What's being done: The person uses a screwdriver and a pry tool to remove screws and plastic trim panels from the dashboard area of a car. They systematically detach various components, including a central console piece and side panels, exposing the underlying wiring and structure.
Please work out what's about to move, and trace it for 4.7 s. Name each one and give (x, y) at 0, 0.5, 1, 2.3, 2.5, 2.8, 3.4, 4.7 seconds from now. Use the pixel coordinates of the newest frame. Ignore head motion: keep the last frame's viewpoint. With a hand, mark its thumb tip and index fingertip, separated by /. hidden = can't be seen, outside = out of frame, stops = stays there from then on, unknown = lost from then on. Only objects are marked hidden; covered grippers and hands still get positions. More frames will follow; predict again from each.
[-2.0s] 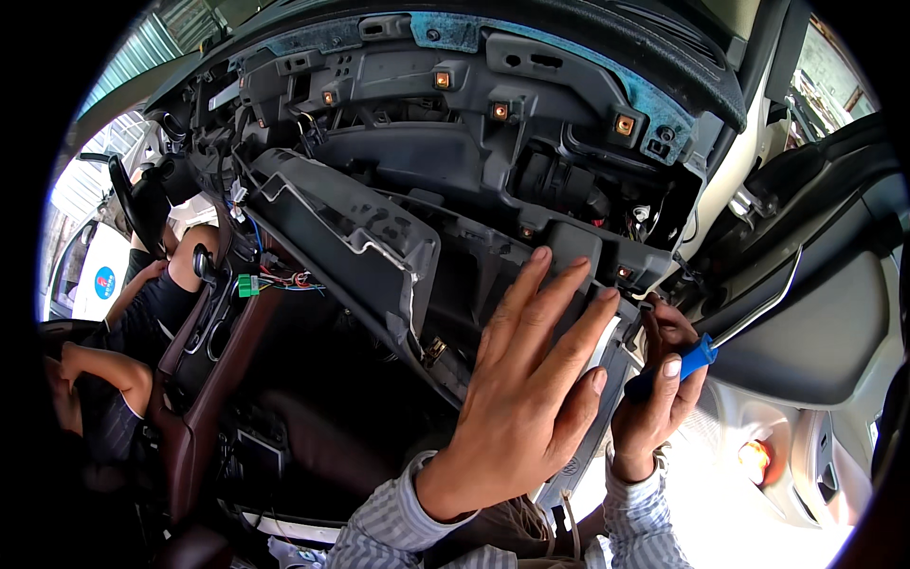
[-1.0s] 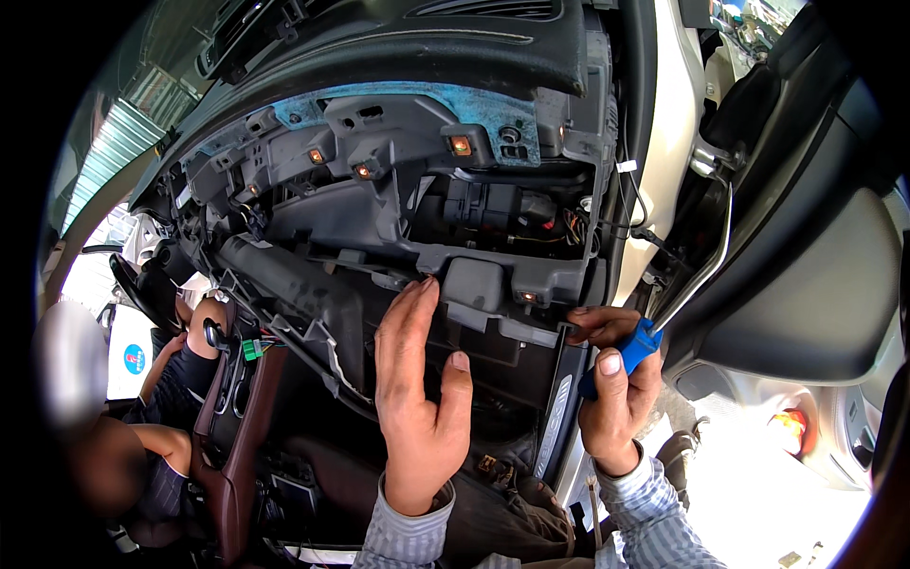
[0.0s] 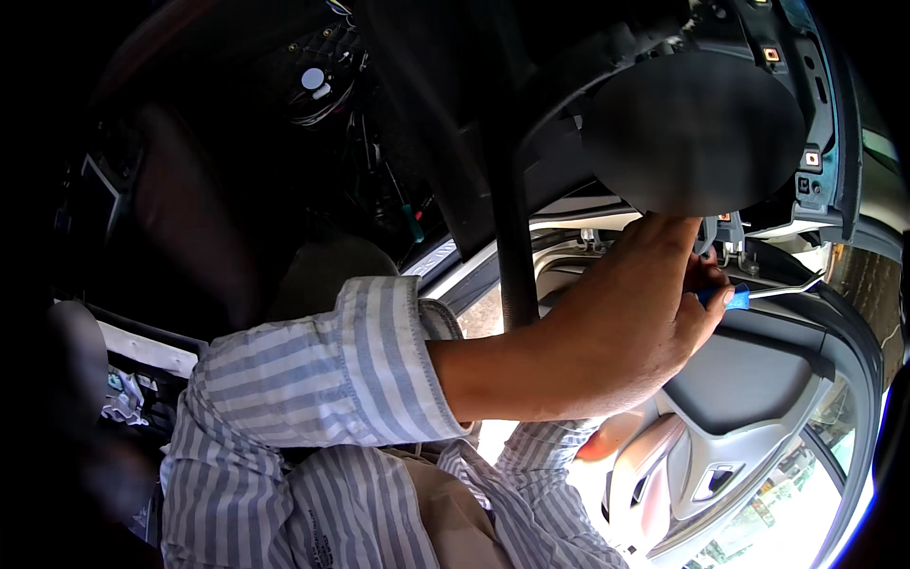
blue-handled pry tool: (746, 296) (762, 297) (701, 330) (356, 216) stops
teal-handled socket screwdriver: (407, 211) (407, 211) (407, 211) (405, 202) (421, 204) (458, 209) (665, 258) (678, 252)
left hand: (699, 299)/(694, 223) (717, 325)/(714, 250) (684, 478)/(672, 480) (655, 494)/(639, 484) (641, 470)/(674, 443) (593, 370)/(612, 321) (580, 408)/(571, 365) (611, 379)/(640, 283)
right hand: (735, 294)/(712, 264) (751, 290)/(728, 254) (689, 322)/(672, 295) (403, 222)/(413, 213) (403, 226)/(411, 220) (439, 336)/(434, 335) (658, 333)/(622, 310) (691, 278)/(648, 245)

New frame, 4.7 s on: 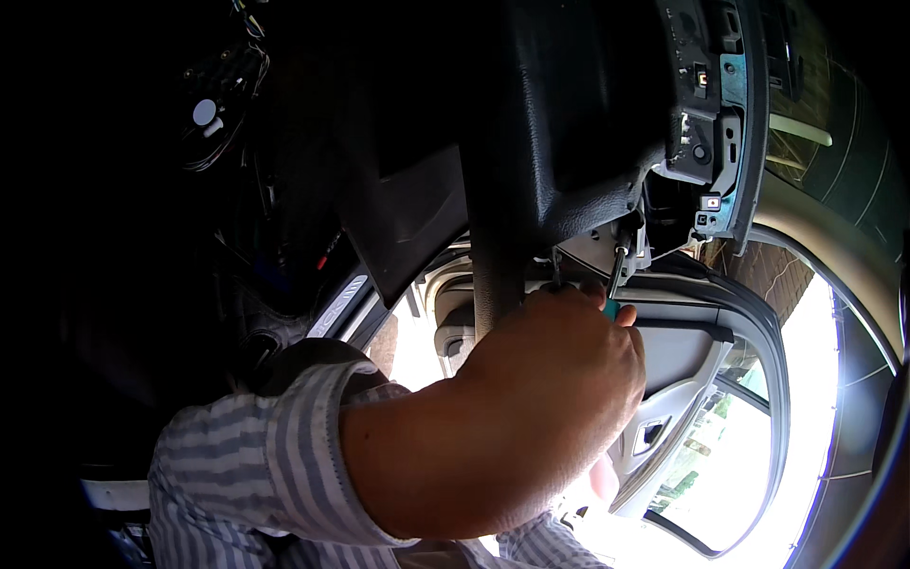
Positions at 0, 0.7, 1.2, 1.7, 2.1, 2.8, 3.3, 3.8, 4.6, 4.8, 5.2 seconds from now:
teal-handled socket screwdriver: (613, 294) (649, 313) (522, 233) (524, 258) (560, 275) (624, 317) (593, 312) (623, 302) (595, 297) (604, 288) (600, 284)
left hand: (590, 400)/(596, 328) (541, 364)/(600, 279) (596, 308)/(564, 263) (534, 336)/(538, 296) (539, 342)/(540, 297) (540, 367)/(525, 335) (577, 374)/(529, 354) (575, 350)/(519, 334) (578, 383)/(530, 343) (583, 379)/(550, 315) (579, 382)/(547, 308)
right hand: (617, 305)/(584, 288) (586, 296)/(554, 268) (615, 283)/(582, 234) (599, 246)/(566, 245) (605, 239)/(575, 247) (622, 254)/(597, 255) (626, 254)/(606, 256) (610, 254)/(589, 240) (643, 257)/(610, 260) (652, 262)/(618, 262) (649, 264)/(611, 258)

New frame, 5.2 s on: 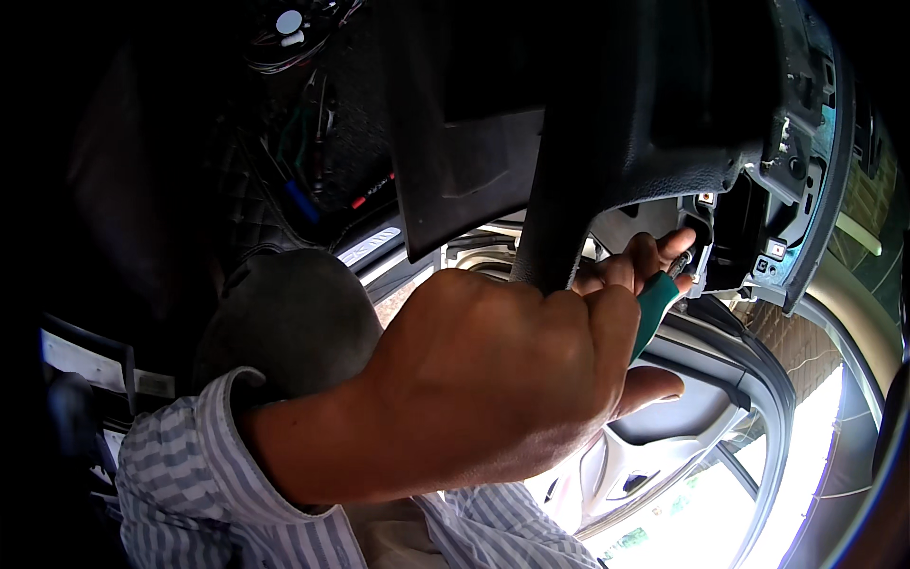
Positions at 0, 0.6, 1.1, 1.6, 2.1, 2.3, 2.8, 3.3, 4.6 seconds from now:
teal-handled socket screwdriver: (658, 297) (653, 309) (636, 307) (616, 293) (623, 304) (644, 304) (626, 307) (595, 406) (574, 117)
dark plastic dashboard trim panel: (640, 92) (640, 92) (640, 92) (640, 92) (640, 92) (640, 92) (640, 92) (640, 92) (690, 11)
left hand: (605, 400)/(601, 299) (634, 414)/(593, 307) (610, 416)/(616, 311) (579, 387)/(575, 283) (714, 312)/(683, 222) (718, 224)/(662, 214) (694, 208)/(652, 213) (801, 233)/(763, 232) (719, 242)/(697, 211)
right hand: (709, 296)/(677, 273) (680, 320)/(651, 284) (677, 328)/(633, 279) (658, 270)/(629, 257) (666, 257)/(643, 257) (671, 265)/(665, 253) (672, 259)/(645, 259) (650, 346)/(586, 378) (649, 87)/(595, 88)

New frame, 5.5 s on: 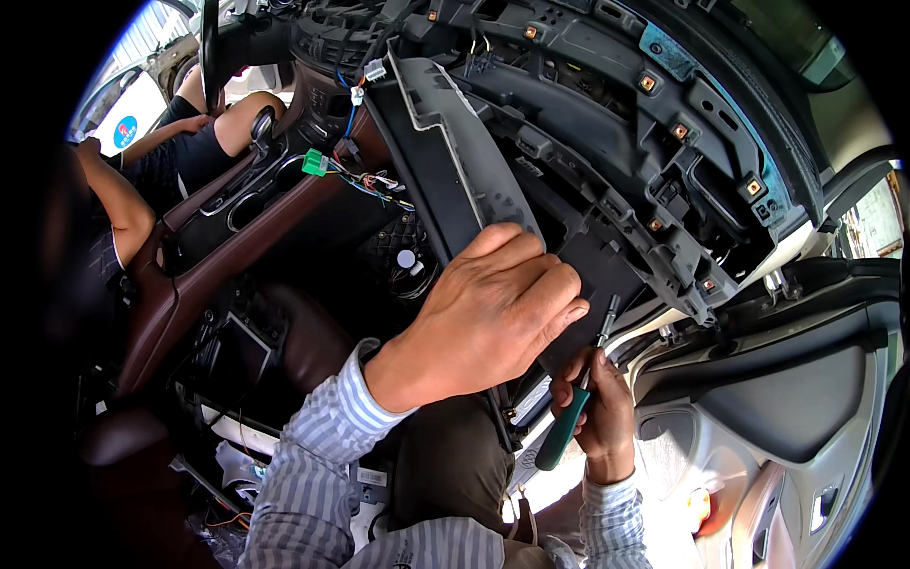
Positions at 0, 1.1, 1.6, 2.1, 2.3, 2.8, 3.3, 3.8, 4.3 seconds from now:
teal-handled socket screwdriver: (582, 391) (523, 242) (512, 246) (522, 234) (522, 229) (539, 227) (528, 212) (542, 209) (536, 211)
left hand: (573, 303)/(550, 295) (561, 324)/(513, 315) (538, 336)/(498, 323) (534, 341)/(487, 337) (531, 345)/(490, 337) (547, 337)/(514, 311) (546, 347)/(505, 325) (542, 348)/(511, 331) (536, 351)/(509, 331)
right hand: (609, 331)/(572, 358) (519, 248)/(500, 245) (512, 245)/(491, 245) (521, 241)/(496, 231) (513, 236)/(500, 231) (544, 239)/(514, 226) (535, 233)/(507, 210) (516, 255)/(499, 234) (526, 255)/(498, 242)

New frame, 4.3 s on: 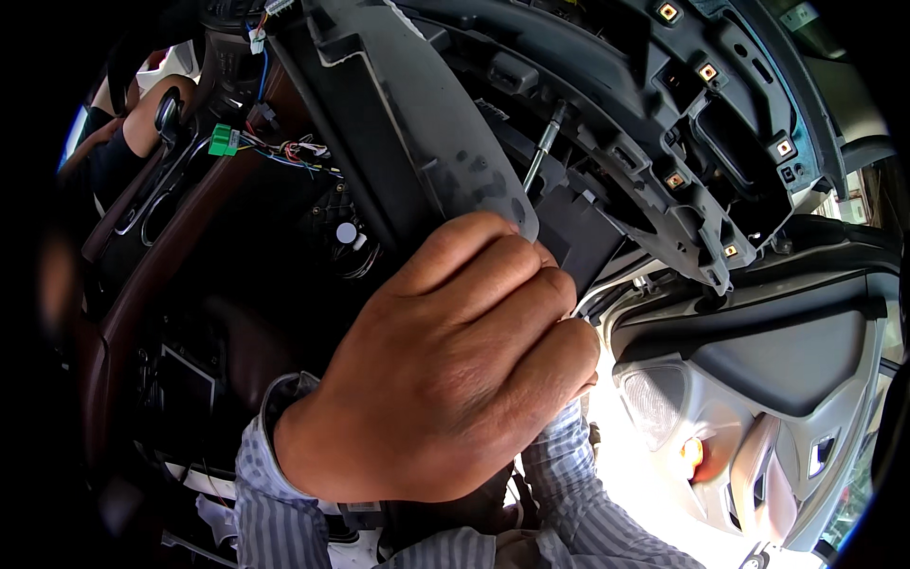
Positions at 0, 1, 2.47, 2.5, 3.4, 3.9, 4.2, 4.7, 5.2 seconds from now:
teal-handled socket screwdriver: (532, 174) (523, 174) (486, 416) (493, 414) (450, 328) hidden hidden hidden hidden
dark plastic dashboard trim panel: (419, 142) (411, 131) (518, 116) stops
chrome ratchet wrench: hidden hidden hidden hidden hidden hidden hidden (491, 387) (695, 395)
long metal socket: hidden hidden hidden hidden (425, 287) hidden hidden hidden (735, 371)
left hand: (574, 377)/(539, 357) (584, 377)/(547, 356) (387, 302)/(389, 301) (389, 300)/(390, 298) (432, 270)/(410, 288) (404, 259)/(396, 246) (414, 262)/(405, 275) (376, 345)/(368, 386) (752, 316)/(727, 359)
right hand: (522, 231)/(482, 215) (519, 234)/(506, 242) (492, 428)/(496, 419) (492, 426)/(496, 417) (455, 318)/(454, 317) (441, 303)/(443, 302) (431, 297)/(430, 297) (498, 395)/(485, 403) (702, 408)/(677, 391)

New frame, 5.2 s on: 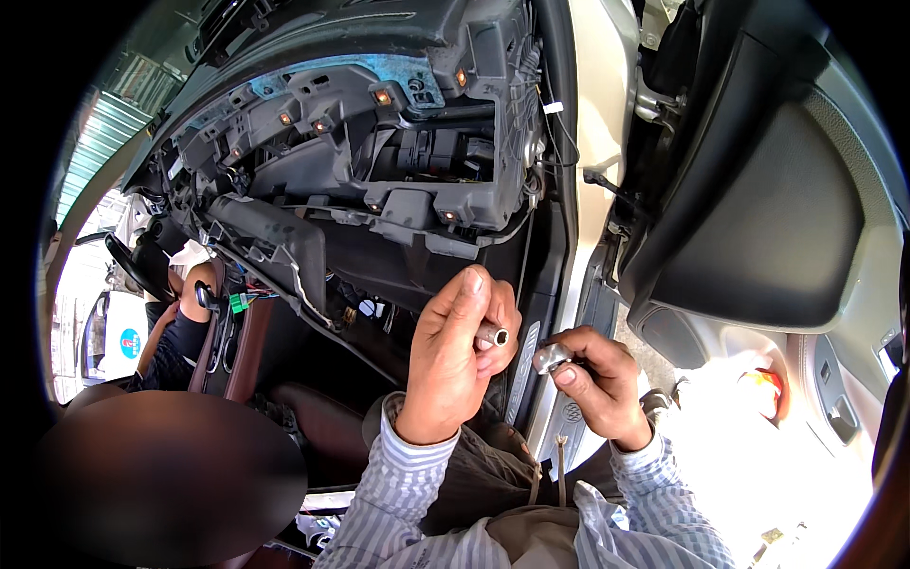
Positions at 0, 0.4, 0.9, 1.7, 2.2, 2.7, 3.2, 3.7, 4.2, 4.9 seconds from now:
chrome ratchet wrench: (557, 358) (495, 367) (487, 355) (433, 328) (339, 246) (338, 245) (333, 242) (331, 244) (334, 240) (341, 238)
long metal socket: (492, 336) (462, 358) (455, 344) (403, 289) (333, 220) (338, 216) (331, 219) (330, 220) (332, 219) (339, 213)
left hand: (462, 273)/(484, 325) (447, 304)/(462, 341) (429, 290)/(446, 335) (277, 258)/(274, 230) (299, 291)/(293, 286) (307, 323)/(298, 315) (305, 321)/(297, 313) (310, 321)/(301, 312) (310, 323)/(300, 315) (318, 331)/(309, 319)
right hand: (554, 374)/(543, 358) (504, 366)/(482, 378) (497, 344)/(471, 364) (434, 330)/(422, 312) (343, 262)/(341, 244) (330, 253)/(334, 240) (330, 249)/(335, 239) (330, 251)/(339, 241) (336, 252)/(337, 249) (343, 251)/(345, 242)

